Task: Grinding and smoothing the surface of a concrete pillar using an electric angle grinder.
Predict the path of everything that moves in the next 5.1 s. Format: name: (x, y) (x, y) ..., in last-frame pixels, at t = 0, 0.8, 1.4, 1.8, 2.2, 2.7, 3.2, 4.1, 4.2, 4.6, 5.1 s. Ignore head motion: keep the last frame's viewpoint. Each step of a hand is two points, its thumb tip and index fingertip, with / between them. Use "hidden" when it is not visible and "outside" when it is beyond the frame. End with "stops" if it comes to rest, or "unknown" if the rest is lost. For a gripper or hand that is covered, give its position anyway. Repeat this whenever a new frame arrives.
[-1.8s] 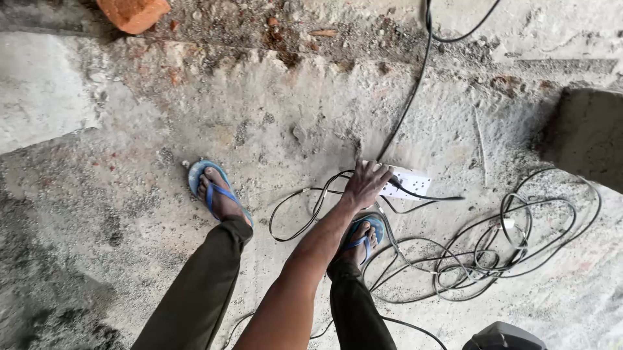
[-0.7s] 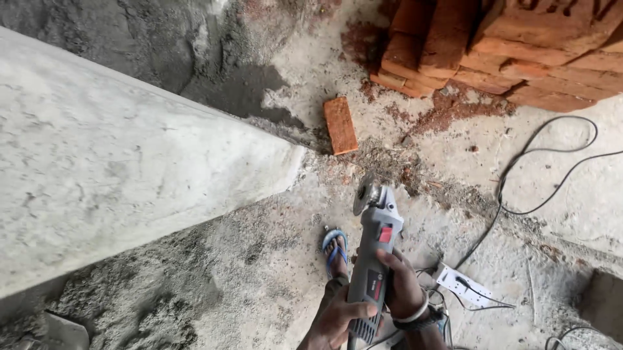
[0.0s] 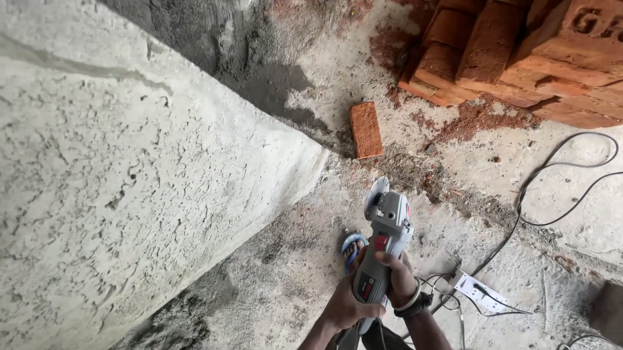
grey electric angle grinder: (379, 255) (379, 267) (385, 254) (389, 251) (384, 246) (384, 249) (382, 255) (342, 206) (340, 203) (335, 202) (347, 205)
left hand: (381, 308)/(377, 275) (397, 308)/(373, 289) (394, 311)/(392, 297) (405, 308)/(401, 284) (395, 285)/(369, 277) (401, 282)/(397, 276) (402, 281)/(397, 277) (350, 223)/(348, 222) (348, 219)/(346, 218) (344, 215)/(342, 215) (349, 225)/(356, 220)
right hand: (377, 253)/(369, 244) (385, 245)/(376, 251) (382, 268)/(374, 251) (385, 266)/(376, 249) (388, 236)/(389, 238) (394, 237)/(400, 227) (390, 232)/(380, 242) (341, 196)/(332, 200) (339, 193)/(331, 195) (333, 189)/(329, 193) (348, 197)/(337, 198)

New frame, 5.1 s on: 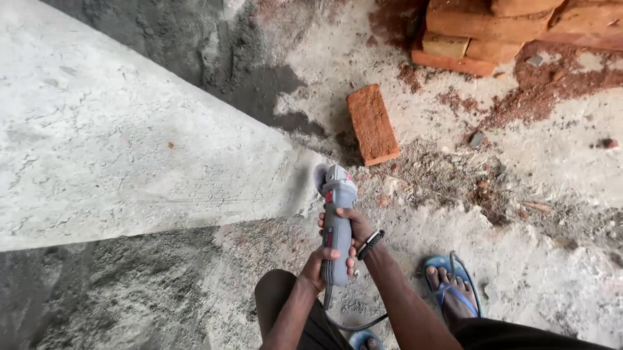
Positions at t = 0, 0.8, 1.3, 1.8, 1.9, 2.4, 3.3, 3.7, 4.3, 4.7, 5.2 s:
grey electric angle grinder: (337, 225) (344, 218) (342, 209) (341, 209) (343, 210) (355, 220) (337, 238) (351, 216) (351, 216) (339, 243) (341, 212)
left hand: (336, 256)/(351, 248) (351, 237)/(355, 234) (351, 226)/(354, 228) (351, 223)/(354, 226) (352, 223)/(356, 225) (371, 236)/(372, 236) (354, 257)/(357, 254) (364, 235)/(365, 233) (363, 233)/(366, 232) (354, 260)/(356, 258) (354, 237)/(355, 232)
right hand: (338, 212)/(325, 214) (334, 200)/(333, 198) (334, 194)/(330, 194) (332, 193)/(330, 194) (332, 193)/(330, 194) (345, 203)/(340, 205) (327, 225)/(324, 230) (343, 203)/(338, 202) (342, 203)/(338, 205) (329, 228)/(326, 230) (333, 199)/(328, 197)

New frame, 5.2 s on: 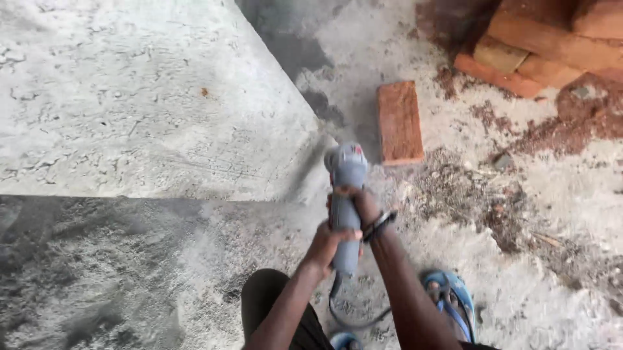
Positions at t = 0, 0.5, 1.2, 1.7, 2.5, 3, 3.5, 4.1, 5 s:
grey electric angle grinder: (345, 207) (340, 195) (314, 235) (305, 244) (275, 223) (310, 199) (295, 234) (278, 226) (231, 225)
left hand: (356, 235)/(354, 231) (349, 216)/(350, 216) (330, 260)/(329, 260) (317, 267)/(315, 267) (290, 233)/(296, 248) (326, 211)/(323, 222) (314, 248)/(315, 260) (296, 251)/(297, 259) (242, 249)/(252, 265)
right hand: (339, 192)/(333, 189) (333, 176)/(327, 176) (307, 215)/(300, 211) (299, 218)/(291, 212) (277, 205)/(274, 207) (304, 182)/(298, 183) (285, 214)/(281, 215) (264, 211)/(260, 214) (223, 203)/(221, 209)

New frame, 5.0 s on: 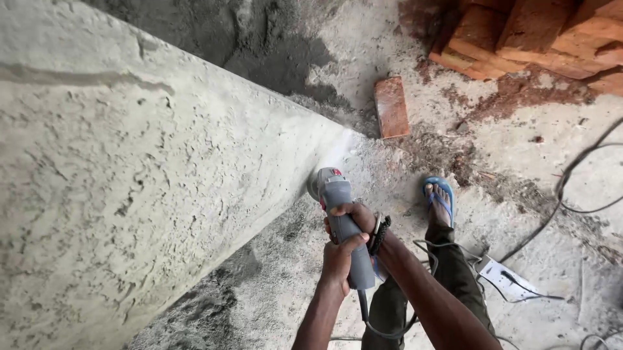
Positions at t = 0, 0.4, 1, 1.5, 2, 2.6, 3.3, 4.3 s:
grey electric angle grinder: (344, 227) (340, 238) (365, 199) (362, 199) (376, 171) (377, 172) (374, 169) (359, 198)
left hand: (364, 241)/(362, 244) (357, 247)/(355, 251) (383, 207)/(379, 215) (380, 205)/(376, 218) (395, 178)/(389, 189) (394, 179)/(388, 190) (393, 175)/(389, 183) (378, 211)/(377, 217)
right hand: (334, 215)/(327, 215) (330, 218)/(324, 216) (359, 184)/(350, 186) (356, 182)/(347, 183) (370, 161)/(362, 162) (370, 159)/(361, 162) (364, 152)/(357, 154) (348, 185)/(341, 187)

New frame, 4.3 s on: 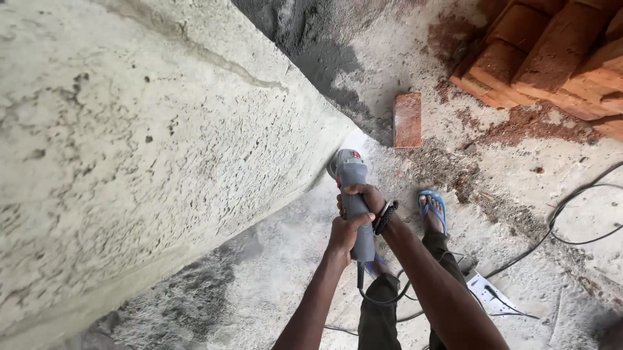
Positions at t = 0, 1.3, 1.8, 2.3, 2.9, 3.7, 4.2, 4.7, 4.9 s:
grey electric angle grinder: (354, 203) (333, 243) (371, 177) (373, 169) (373, 168) (359, 200) (358, 201) (347, 229) (345, 227)
left hand: (370, 218)/(367, 223) (351, 261)/(349, 265) (389, 194)/(385, 196) (392, 184)/(388, 186) (392, 177)/(390, 184) (381, 213)/(379, 215) (379, 215)/(377, 217) (372, 246)/(372, 246) (370, 244)/(368, 244)
right hand: (347, 190)/(340, 191) (327, 231)/(321, 224) (365, 164)/(358, 166) (366, 155)/(359, 153) (364, 151)/(356, 150) (350, 186)/(342, 185) (348, 188)/(338, 186) (337, 213)/(328, 211) (336, 210)/(327, 209)

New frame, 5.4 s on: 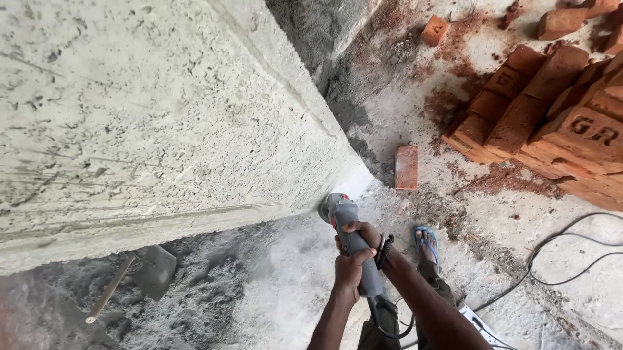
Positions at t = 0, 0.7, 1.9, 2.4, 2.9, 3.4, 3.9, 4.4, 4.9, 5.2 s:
grey electric angle grinder: (353, 242) (385, 206) (370, 213) (359, 214) (348, 221) (346, 223) (342, 228) (330, 228) (341, 227) (349, 198)
left hand: (372, 250)/(371, 252) (401, 214)/(396, 222) (385, 225)/(377, 231) (373, 224)/(370, 229) (364, 236)/(360, 239) (361, 235)/(357, 238) (361, 243)/(354, 243) (345, 244)/(338, 238) (358, 235)/(349, 229) (368, 208)/(359, 207)
right hand: (345, 227)/(336, 226) (378, 192)/(370, 192) (363, 199)/(353, 206) (354, 199)/(347, 201) (343, 207)/(334, 209) (340, 207)/(332, 208) (335, 213)/(326, 216) (321, 214)/(313, 213) (329, 216)/(319, 210) (341, 186)/(332, 189)

